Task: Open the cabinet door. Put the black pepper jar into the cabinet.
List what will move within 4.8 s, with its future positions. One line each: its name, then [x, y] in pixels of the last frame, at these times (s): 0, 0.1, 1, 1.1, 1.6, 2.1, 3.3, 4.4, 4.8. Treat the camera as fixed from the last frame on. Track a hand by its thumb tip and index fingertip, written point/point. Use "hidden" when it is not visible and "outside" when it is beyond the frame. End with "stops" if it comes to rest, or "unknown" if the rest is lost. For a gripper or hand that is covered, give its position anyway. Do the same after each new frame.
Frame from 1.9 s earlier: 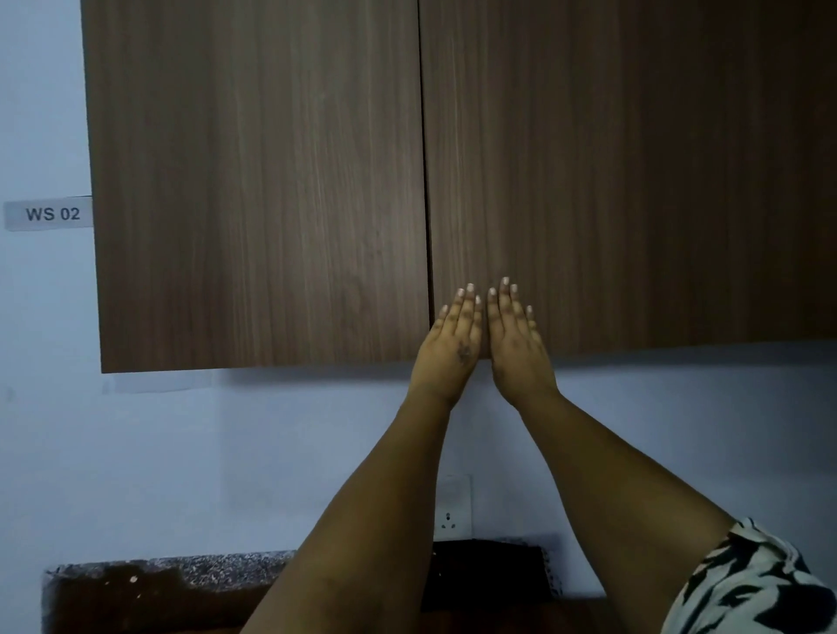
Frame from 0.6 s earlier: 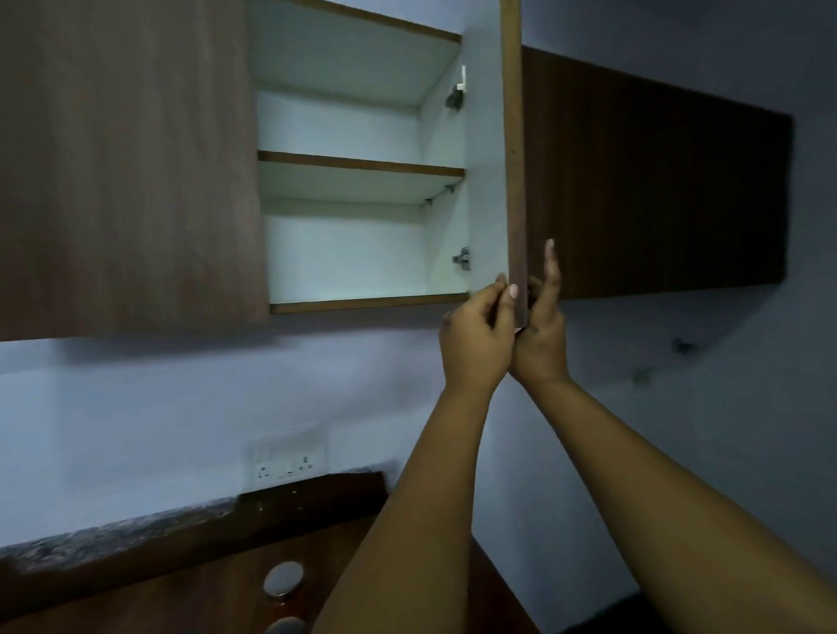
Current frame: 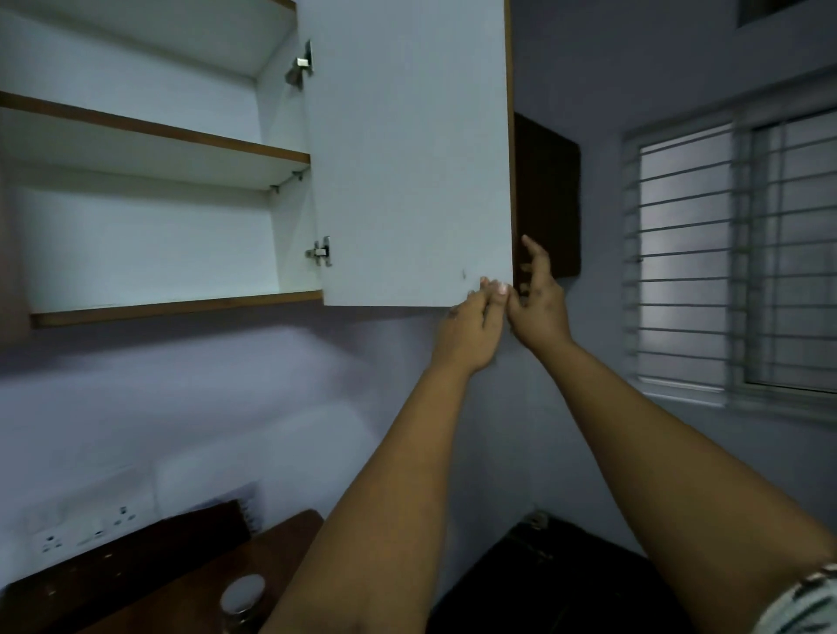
wooden cabinet door, right-hinged: [408, 144] [408, 141] [352, 164] stops
wooden cabinet door, left-hinged: [10, 268] [10, 268] [10, 268] [10, 268] outside outside hidden outside outside
left hand: [503, 286]/[503, 286] [502, 285]/[506, 294] [157, 343]/[106, 286] [51, 351]/outside outside outside unknown
right hand: [497, 280]/[526, 238] [499, 281]/[522, 244] [192, 284]/[207, 241] [113, 289]/[132, 246] outside outside/[28, 258] unknown

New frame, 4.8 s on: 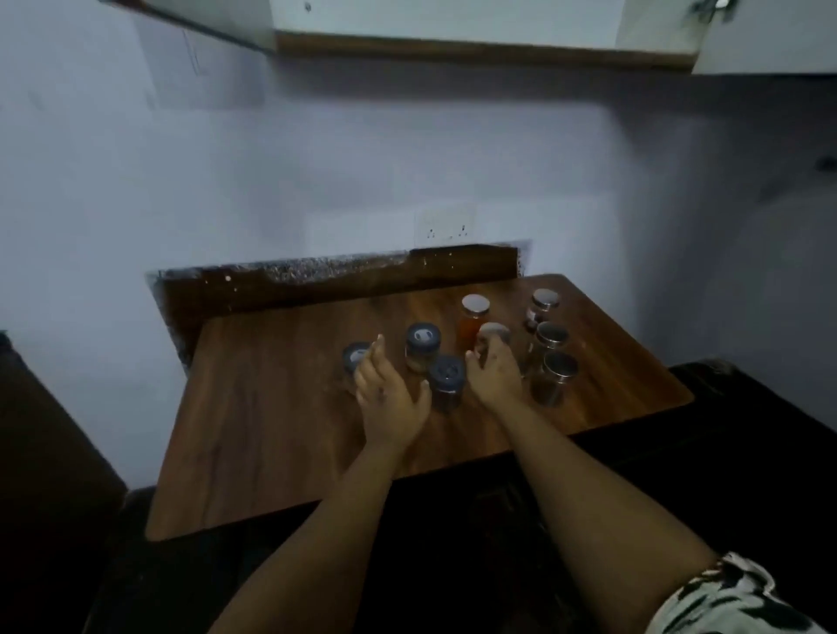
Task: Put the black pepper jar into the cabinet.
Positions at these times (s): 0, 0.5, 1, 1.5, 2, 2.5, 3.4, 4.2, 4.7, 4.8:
black pepper jar with grey lid: [447, 382] [447, 382] [437, 356] [414, 259] [408, 236] [401, 212] [386, 192] outside outside outside
left hand: [425, 379]/[380, 338] [434, 381]/[395, 354] [441, 354]/[399, 318] [428, 270]/[402, 250] [425, 259]/[393, 217] [405, 228]/[380, 199] [385, 219]/[364, 182] outside [338, 62]/[313, 35] [339, 65]/[315, 34]
right hand: [470, 351]/[478, 335] [437, 383]/[456, 346] [418, 340]/[435, 328] [403, 241]/[406, 242] [402, 210]/[401, 218] [422, 182]/[392, 203] [391, 221]/[387, 174] outside [319, 30]/outside [313, 29]/[322, 10]

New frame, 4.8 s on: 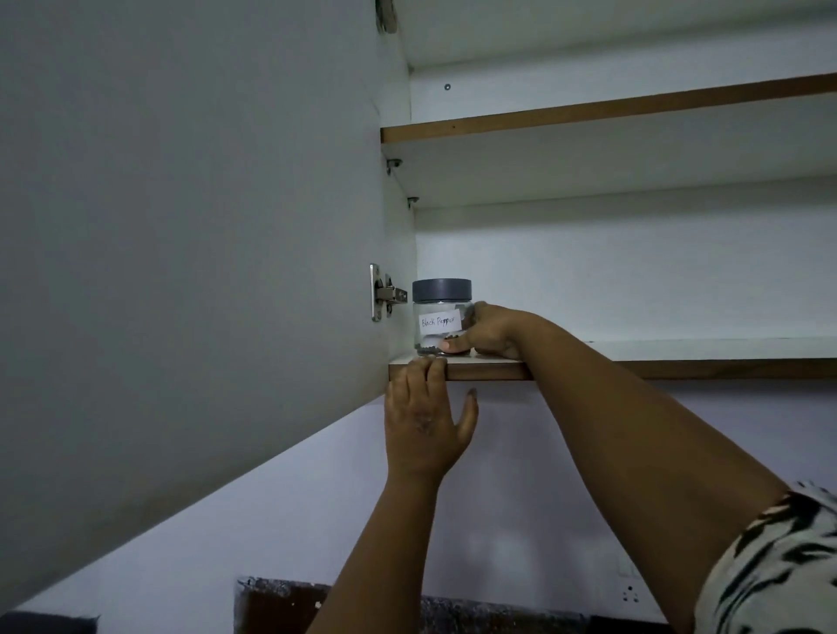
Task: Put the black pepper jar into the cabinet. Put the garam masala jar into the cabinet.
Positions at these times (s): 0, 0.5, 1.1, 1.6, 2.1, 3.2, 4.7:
left hand: [469, 393]/[439, 361] [463, 404]/[439, 358] [446, 414]/[440, 358] [447, 415]/[441, 361] [441, 415]/[438, 362] outside outside
right hand: [443, 350]/[460, 324] [426, 346]/[462, 314] [425, 348]/[466, 319] [432, 343]/[459, 325] [433, 348]/[459, 337] outside outside

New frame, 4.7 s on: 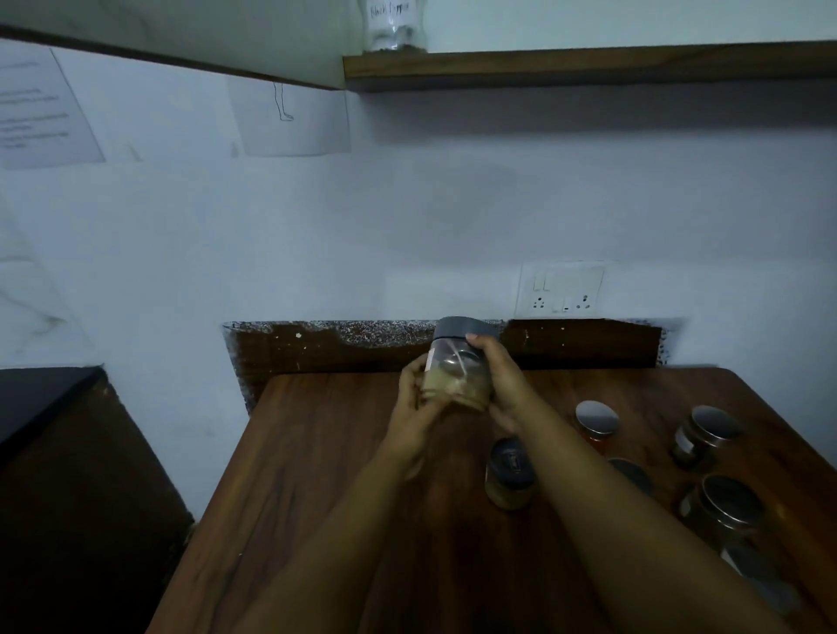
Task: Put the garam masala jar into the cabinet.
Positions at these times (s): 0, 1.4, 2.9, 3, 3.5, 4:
garam masala jar with grey lid: [460, 365] [509, 235] [469, 0] stops
left hand: [462, 388]/[443, 367] [505, 280]/[473, 209] [417, 42]/[408, 55] stops
right hand: [460, 338]/[458, 342] [547, 195]/[528, 184] outside outside outside outside

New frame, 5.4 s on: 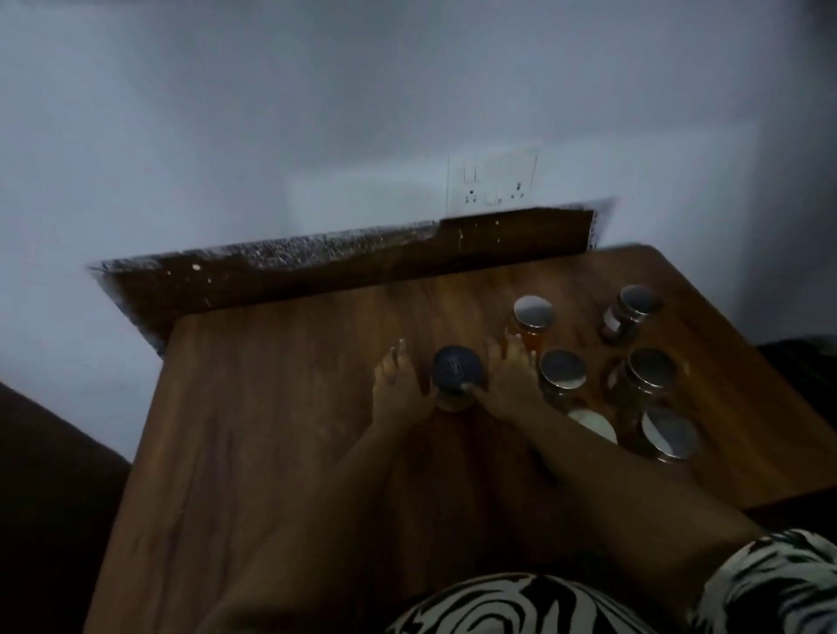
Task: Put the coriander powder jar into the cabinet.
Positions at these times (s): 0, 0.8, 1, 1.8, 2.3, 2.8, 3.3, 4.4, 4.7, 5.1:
coriander powder jar with grey lid: [456, 378] [444, 340] [459, 329] [519, 291] [565, 241] [610, 209] outside outside outside outside
left hand: [438, 381]/[396, 341] [427, 351]/[436, 355] [447, 348]/[441, 335] [512, 327]/[483, 276] [579, 270]/[528, 236] [607, 249]/[550, 208] [682, 28]/outside outside stops
right hand: [460, 383]/[490, 335] [450, 338]/[445, 304] [470, 298]/[460, 302] [552, 237]/[505, 262] [597, 217]/[561, 213] [632, 240]/[588, 180] outside outside outside outside

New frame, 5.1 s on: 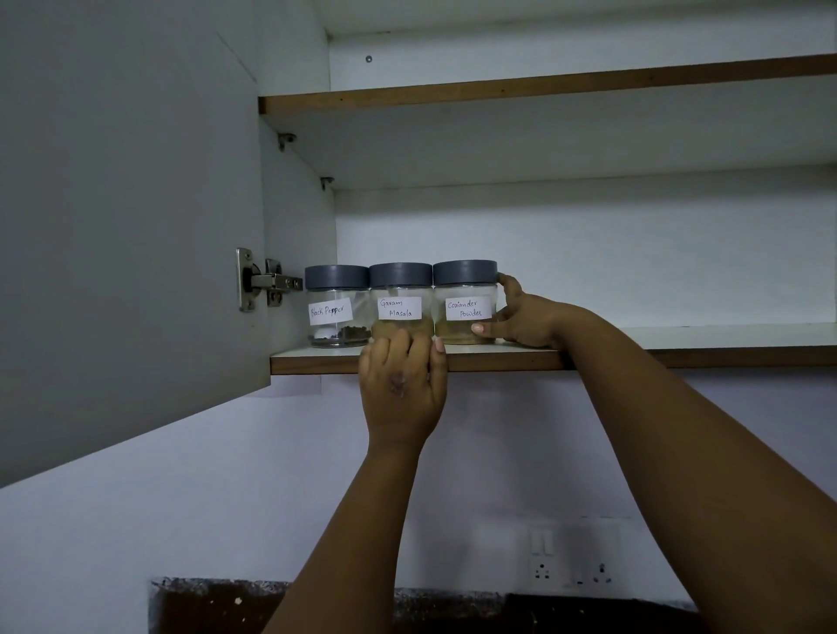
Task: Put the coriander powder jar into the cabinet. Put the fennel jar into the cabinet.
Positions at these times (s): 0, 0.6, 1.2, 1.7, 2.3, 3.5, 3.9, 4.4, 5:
left hand: [427, 338]/[421, 352] [428, 343]/[421, 352] [431, 409]/[430, 363] outside outside outside outside unknown
right hand: [470, 327]/[496, 274] [480, 339]/[522, 269] [587, 445]/[581, 395] outside outside outside outside outside outside

